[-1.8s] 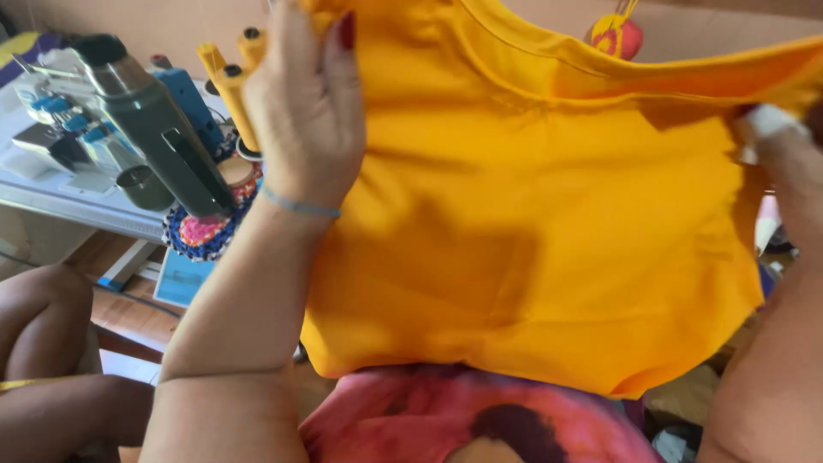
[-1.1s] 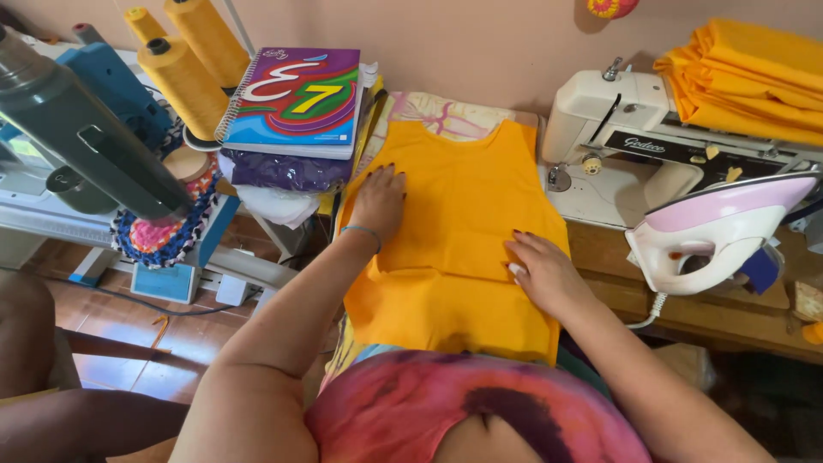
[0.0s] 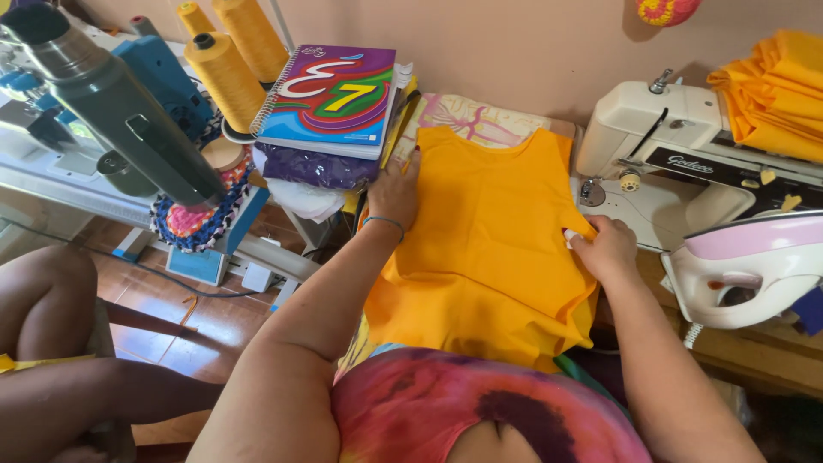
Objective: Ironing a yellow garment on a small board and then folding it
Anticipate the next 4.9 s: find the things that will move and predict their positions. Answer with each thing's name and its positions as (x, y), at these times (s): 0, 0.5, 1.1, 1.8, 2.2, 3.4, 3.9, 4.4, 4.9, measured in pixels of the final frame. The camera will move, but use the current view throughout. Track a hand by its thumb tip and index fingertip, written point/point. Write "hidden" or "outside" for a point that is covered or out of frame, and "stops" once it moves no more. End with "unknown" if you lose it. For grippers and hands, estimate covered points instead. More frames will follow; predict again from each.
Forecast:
yellow sleeveless garment: (486, 238) (481, 243) (476, 249) (474, 240) (474, 233) hidden hidden (456, 234) (453, 178)
left hand: (406, 177)/(416, 152) (399, 182)/(400, 157) (412, 183)/(413, 166) (254, 167)/(258, 170) (259, 154)/(270, 162) (373, 351)/(356, 326) (340, 356)/(322, 335) (293, 291)/(279, 280) (248, 154)/(249, 168)
right hand: (575, 236)/(587, 220) (567, 230)/(568, 224) (573, 229)/(581, 214) stops

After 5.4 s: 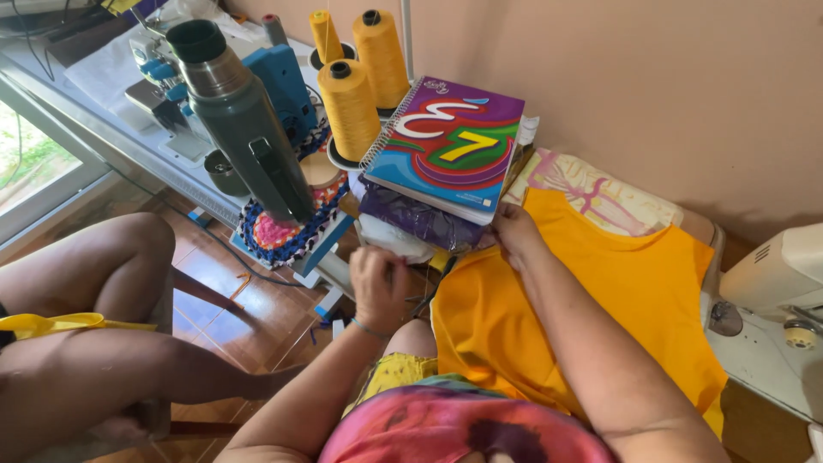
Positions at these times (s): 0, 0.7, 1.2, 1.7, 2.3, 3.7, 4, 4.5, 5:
spiral notebook and bagged fabric stack: (441, 157) (441, 157) (449, 164) (478, 174) (486, 182) (525, 173) (450, 253) (67, 346) (135, 331)
thick black cable: (431, 293) (502, 282) (464, 294) stops
left hand: (401, 262)/(396, 261) (450, 300)/(448, 291) (358, 165)/(368, 184) (397, 159)/(395, 166) (429, 145)/(424, 160) (354, 152)/(422, 136) (162, 271)/(227, 237) outside outside
right hand: (487, 211)/(483, 208) (526, 220)/(526, 195) (515, 161)/(503, 173) (514, 176)/(509, 187) (542, 173)/(521, 180) (635, 223)/(598, 169) (581, 447)/(527, 325) outside/(33, 353) (44, 341)/(33, 334)

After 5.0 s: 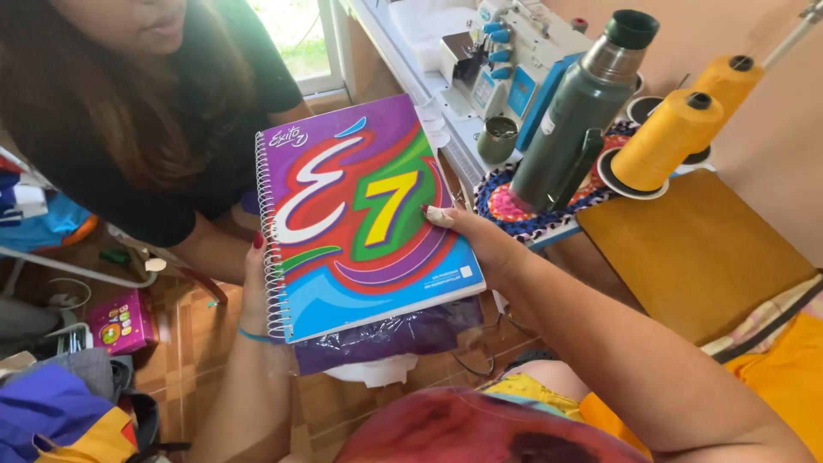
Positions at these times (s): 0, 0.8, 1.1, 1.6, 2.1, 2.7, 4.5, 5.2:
yellow sleeveless garment: (778, 379) (778, 379) (778, 379) (778, 379) (778, 379) (778, 379) (778, 379) (749, 438)
spiral notebook and bagged fabric stack: (370, 229) (347, 199) (327, 181) (324, 140) (324, 140) (324, 140) (324, 140) hidden
thick black cable: (772, 324) (772, 324) (772, 324) (772, 324) (798, 394) (809, 271) (620, 202) (620, 202)
cream and pink patterned ironing pad: (765, 319) (765, 319) (765, 319) (765, 319) (765, 319) (765, 319) (765, 319) outside
left hand: (179, 197)/(206, 215) (220, 180)/(255, 191) (232, 171)/(274, 179) (227, 203)/(210, 190) (584, 381)/(596, 367) (748, 288)/(769, 273) (723, 302)/(710, 299) outside/(788, 282)
right hand: (426, 217)/(405, 205) (391, 186)/(382, 181) (402, 167)/(382, 170) (456, 220)/(449, 186) outside outside outside outside

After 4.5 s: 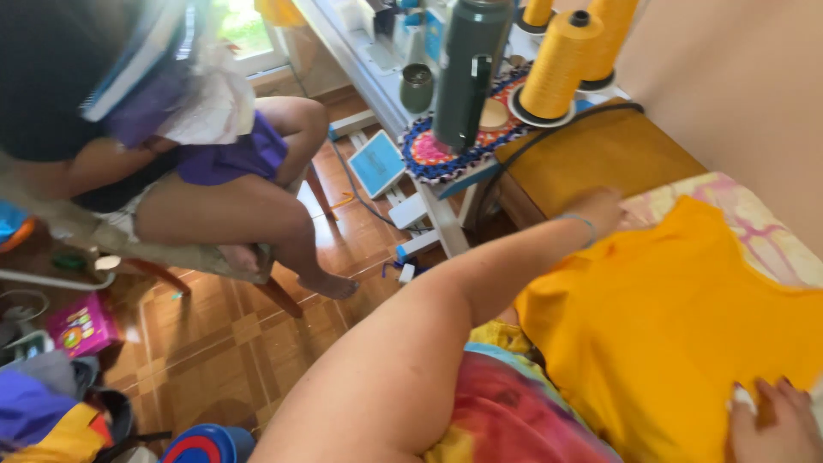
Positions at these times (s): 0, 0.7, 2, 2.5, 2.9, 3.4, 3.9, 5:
yellow sleeveless garment: (675, 328) (730, 323) (744, 305) (738, 311) (705, 287) (681, 298) (664, 316) (654, 319)
cream and pink patterned ironing pad: (752, 225) (806, 241) (784, 249) (774, 245) (720, 212) (727, 199) (738, 211) (745, 216)
left hand: (622, 212)/(615, 212) (716, 190)/(687, 189) (750, 189)/(715, 182) (732, 180)/(706, 180) (682, 144)/(662, 140) (598, 187)/(591, 173) (604, 199)/(593, 190) (547, 223)/(542, 219)
right hand: (734, 400)/(762, 378) (762, 417)/(822, 391) (762, 401)/(813, 386) (763, 412)/(816, 391) (722, 364)/(763, 344) (715, 360)/(752, 339) (705, 382)/(745, 358) (746, 403)/(771, 387)

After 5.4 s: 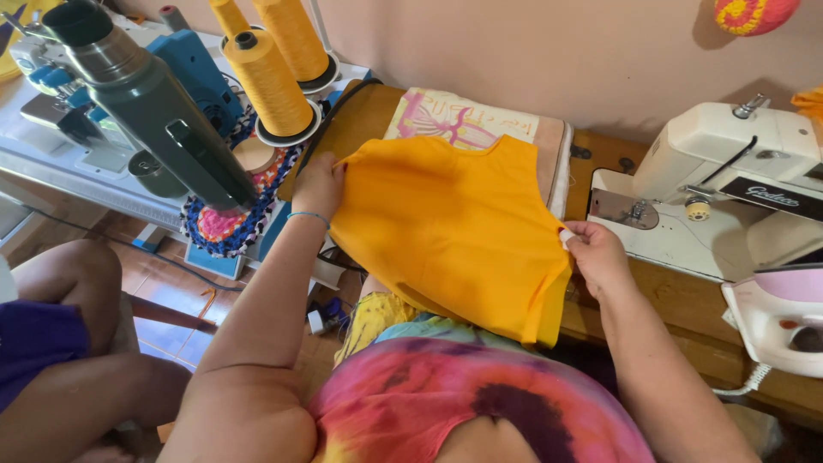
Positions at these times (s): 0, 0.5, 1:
yellow sleeveless garment: (450, 231) (460, 230) (468, 242)
white and lilac iron: (781, 319) (781, 319) (820, 312)
left hand: (342, 164)/(339, 168) (421, 196)/(418, 169) (524, 145)/(499, 147)
right hand: (567, 239)/(564, 222) (689, 318)/(693, 314) (818, 350)/outside

